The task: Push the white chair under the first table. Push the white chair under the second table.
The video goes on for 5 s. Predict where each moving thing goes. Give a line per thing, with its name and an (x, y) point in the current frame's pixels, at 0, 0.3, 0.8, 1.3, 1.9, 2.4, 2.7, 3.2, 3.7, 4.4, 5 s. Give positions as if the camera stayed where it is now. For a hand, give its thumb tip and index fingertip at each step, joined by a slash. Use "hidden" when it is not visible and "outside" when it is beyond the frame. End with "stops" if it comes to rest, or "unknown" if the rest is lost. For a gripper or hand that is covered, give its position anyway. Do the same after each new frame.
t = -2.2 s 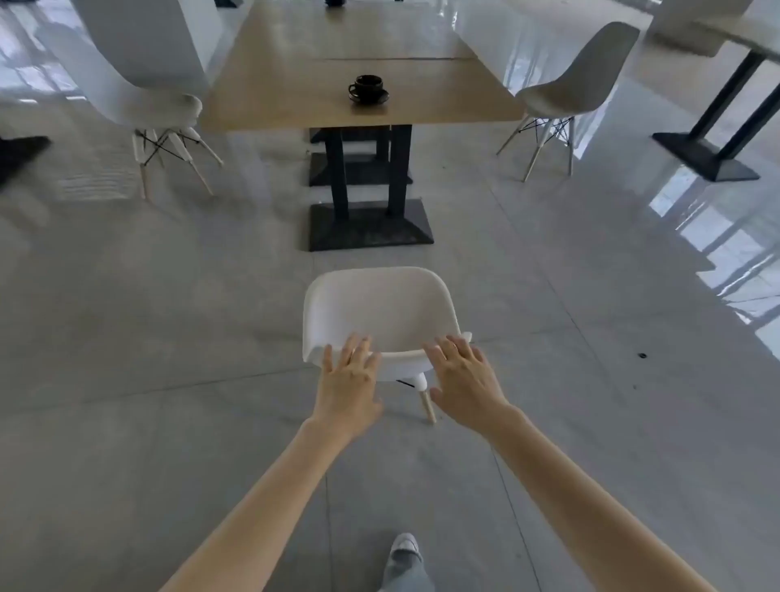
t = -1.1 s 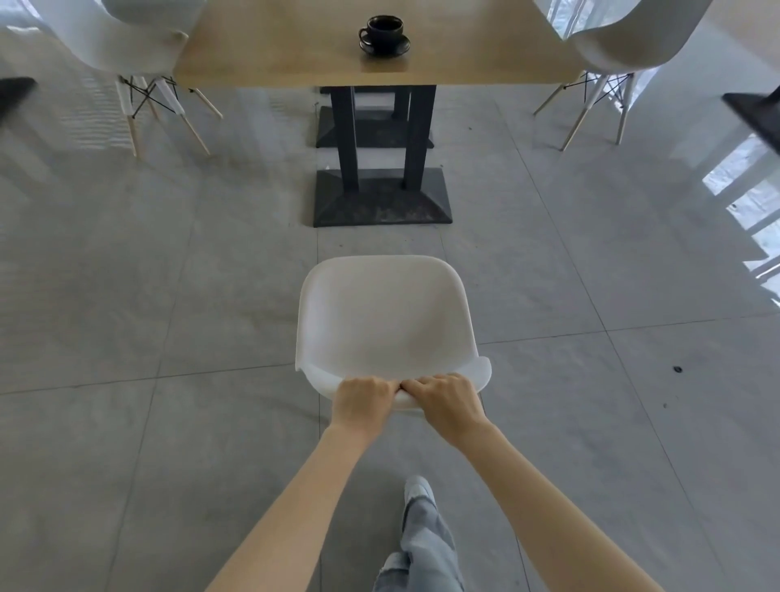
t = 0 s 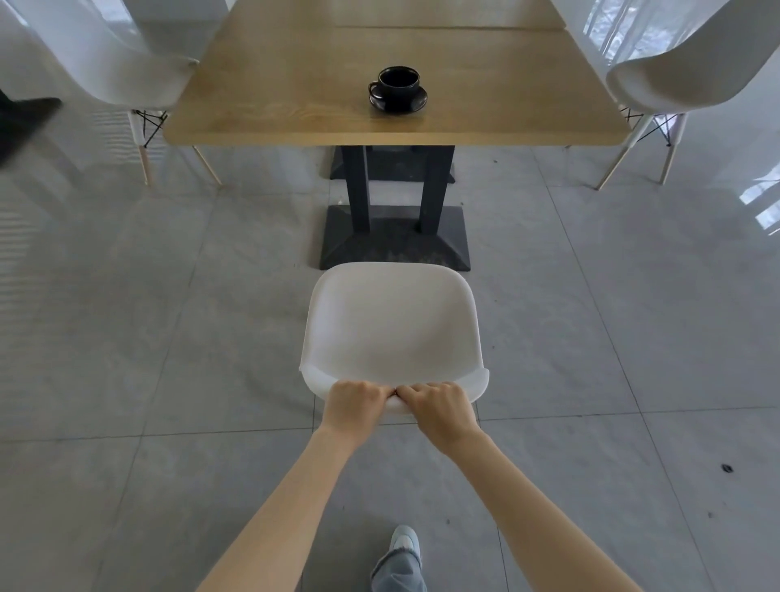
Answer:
white shell chair: (392, 336) (394, 314) (394, 273) (394, 252) (395, 251) (591, 109) stops
left hand: (372, 437)/(381, 421) (376, 397)/(386, 383) (369, 335)/(381, 319) (382, 253)/(389, 255) (385, 257)/(393, 256) (428, 250)/(419, 235) (510, 157)/(501, 149) (697, 140)/(685, 125) outside outside outside
right hand: (429, 443)/(413, 423) (427, 405)/(412, 385) (423, 332)/(410, 316) (423, 290)/(409, 274) (422, 267)/(411, 260) (434, 243)/(432, 230) (504, 185)/(514, 170) (734, 139)/(743, 130) outside outside outside

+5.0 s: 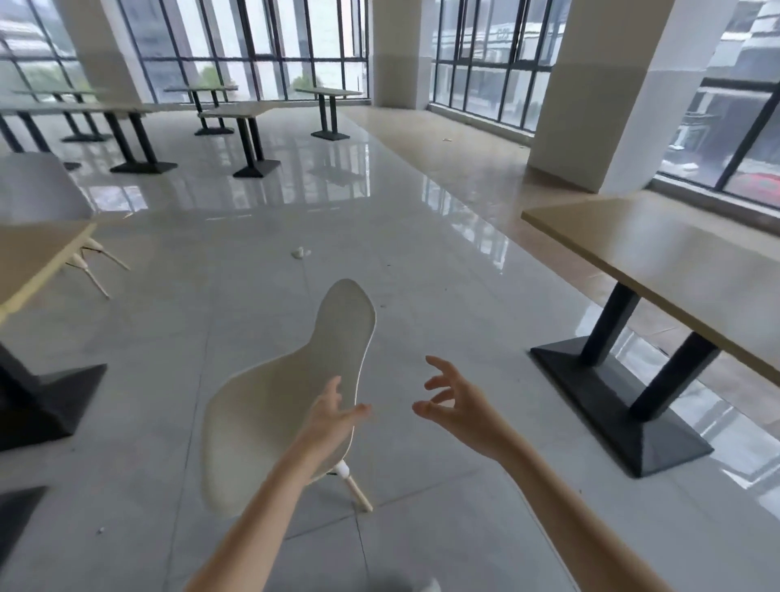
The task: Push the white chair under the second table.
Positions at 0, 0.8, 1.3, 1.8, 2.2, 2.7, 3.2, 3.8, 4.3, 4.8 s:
off-white shell chair: (286, 403) (286, 403) (286, 403) (296, 391) (296, 386) (269, 385) (223, 390) (166, 397) (93, 402) (24, 401)
left hand: (370, 402)/(339, 371) (387, 281)/(345, 285) (373, 294)/(341, 304) (363, 326)/(357, 330) (356, 331)/(351, 333) (323, 338)/(320, 340) (276, 351)/(275, 350) (244, 376)/(230, 365) (135, 382)/(138, 383) (113, 398)/(98, 385)
right hand: (411, 402)/(424, 354) (378, 274)/(353, 266) (365, 282)/(344, 287) (355, 306)/(350, 313) (364, 309)/(360, 310) (340, 316)/(332, 317) (297, 329)/(287, 329) (244, 344)/(231, 346) (180, 354)/(164, 356) (126, 359)/(102, 366)

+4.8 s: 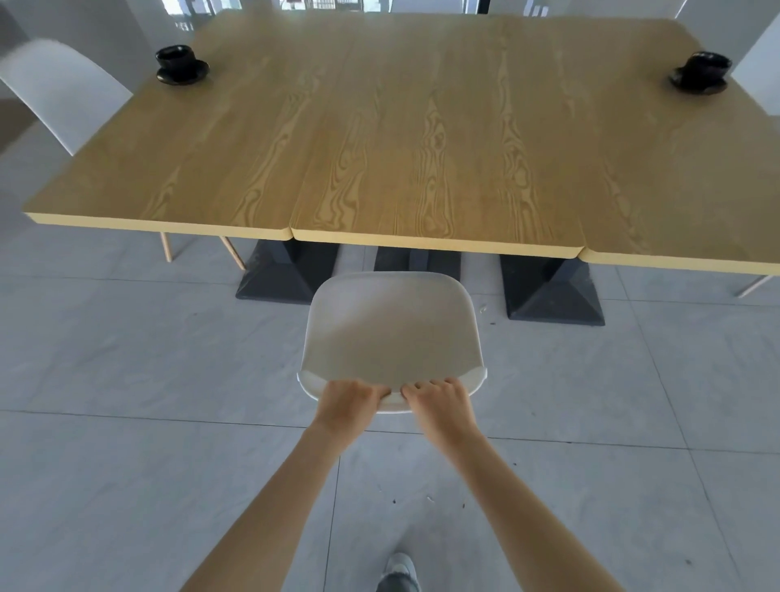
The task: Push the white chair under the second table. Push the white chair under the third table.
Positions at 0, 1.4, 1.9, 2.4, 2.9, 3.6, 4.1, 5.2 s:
off-white shell chair: (391, 342) (391, 325) (546, 293) stops
left hand: (350, 453)/(372, 430) (409, 384)/(409, 373) (655, 365)/(623, 319) outside outside outside outside outside
right hand: (433, 453)/(416, 424) (415, 380)/(409, 360) (749, 373)/(763, 340) outside outside outside outside outside

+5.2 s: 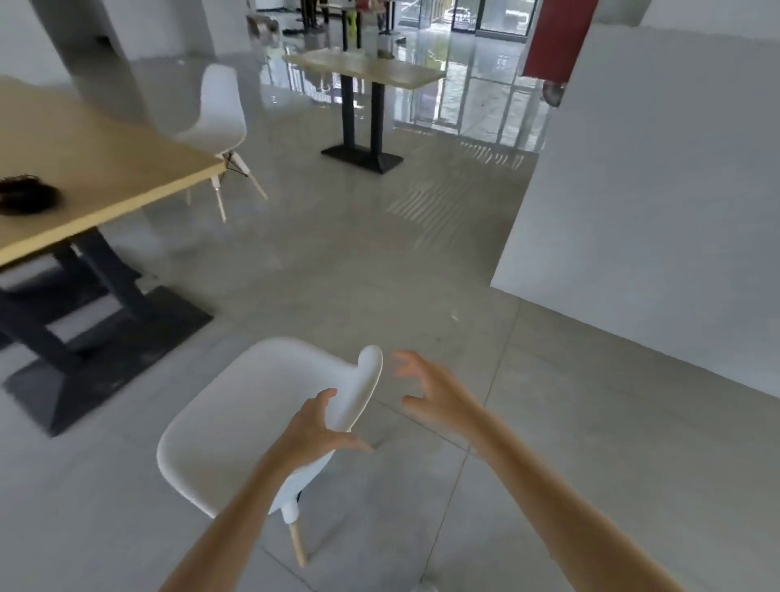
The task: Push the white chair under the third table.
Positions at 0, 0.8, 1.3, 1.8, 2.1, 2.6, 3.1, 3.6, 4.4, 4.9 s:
white shell chair: (268, 421) (268, 421) (277, 418) (266, 409) (242, 394) (206, 371) (167, 346) (140, 326) (120, 317) (122, 315)
left hand: (369, 448)/(338, 388) (369, 419)/(334, 398) (328, 437)/(326, 420) (308, 420)/(316, 408) (271, 402)/(281, 392) (216, 369)/(230, 363) (162, 331)/(175, 327) (128, 303)/(142, 300) (97, 290)/(110, 290) (119, 286)/(112, 287)
right hand: (407, 398)/(392, 353) (381, 381)/(349, 367) (352, 394)/(340, 405) (369, 395)/(353, 397) (320, 372)/(311, 377) (247, 331)/(237, 345) (223, 317)/(208, 315) (190, 292)/(173, 287) (158, 280)/(143, 276) (132, 269)/(126, 274)

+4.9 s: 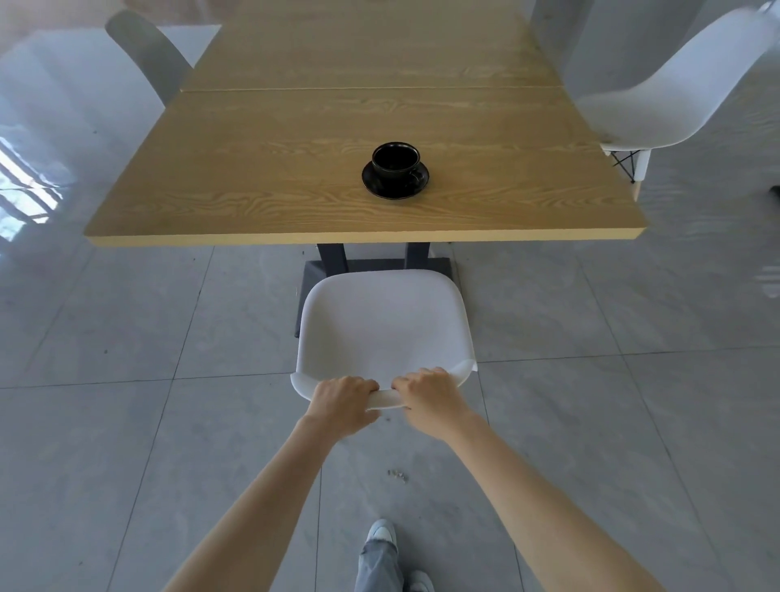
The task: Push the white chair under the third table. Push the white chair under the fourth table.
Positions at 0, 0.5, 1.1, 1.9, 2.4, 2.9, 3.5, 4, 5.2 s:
white shell chair: (385, 338) (328, 447) stops
white chair with stained seat: (670, 104) (670, 104) (670, 104) (670, 104) (670, 104) (670, 104) (670, 104) (670, 104) (682, 77)
left hand: (379, 405)/(376, 387) (594, 402)/(566, 344) outside outside outside outside outside outside/(759, 26) (760, 35)/(750, 43)
right hand: (408, 391)/(399, 385) (590, 393)/(606, 355) outside outside outside outside outside outside (752, 33)/(753, 31)

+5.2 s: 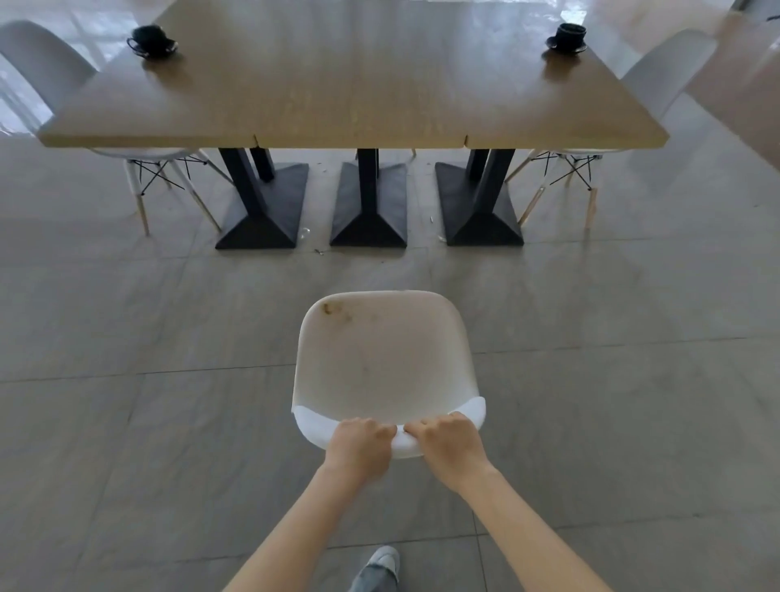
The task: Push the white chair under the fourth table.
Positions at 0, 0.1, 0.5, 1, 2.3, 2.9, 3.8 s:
white chair with stained seat: (386, 370) (386, 369) (387, 340) (386, 282) (381, 180) (379, 155) (379, 142)
left hand: (373, 442)/(381, 438) (374, 440)/(383, 435) (379, 392)/(390, 389) (380, 308)/(388, 311) (374, 197)/(379, 202) (371, 177)/(377, 182) (386, 193)/(382, 157)
right hand: (448, 491)/(431, 469) (444, 486)/(430, 466) (433, 431)/(430, 413) (426, 341)/(420, 325) (413, 220)/(407, 207) (409, 199)/(403, 186) (399, 196)/(399, 163)

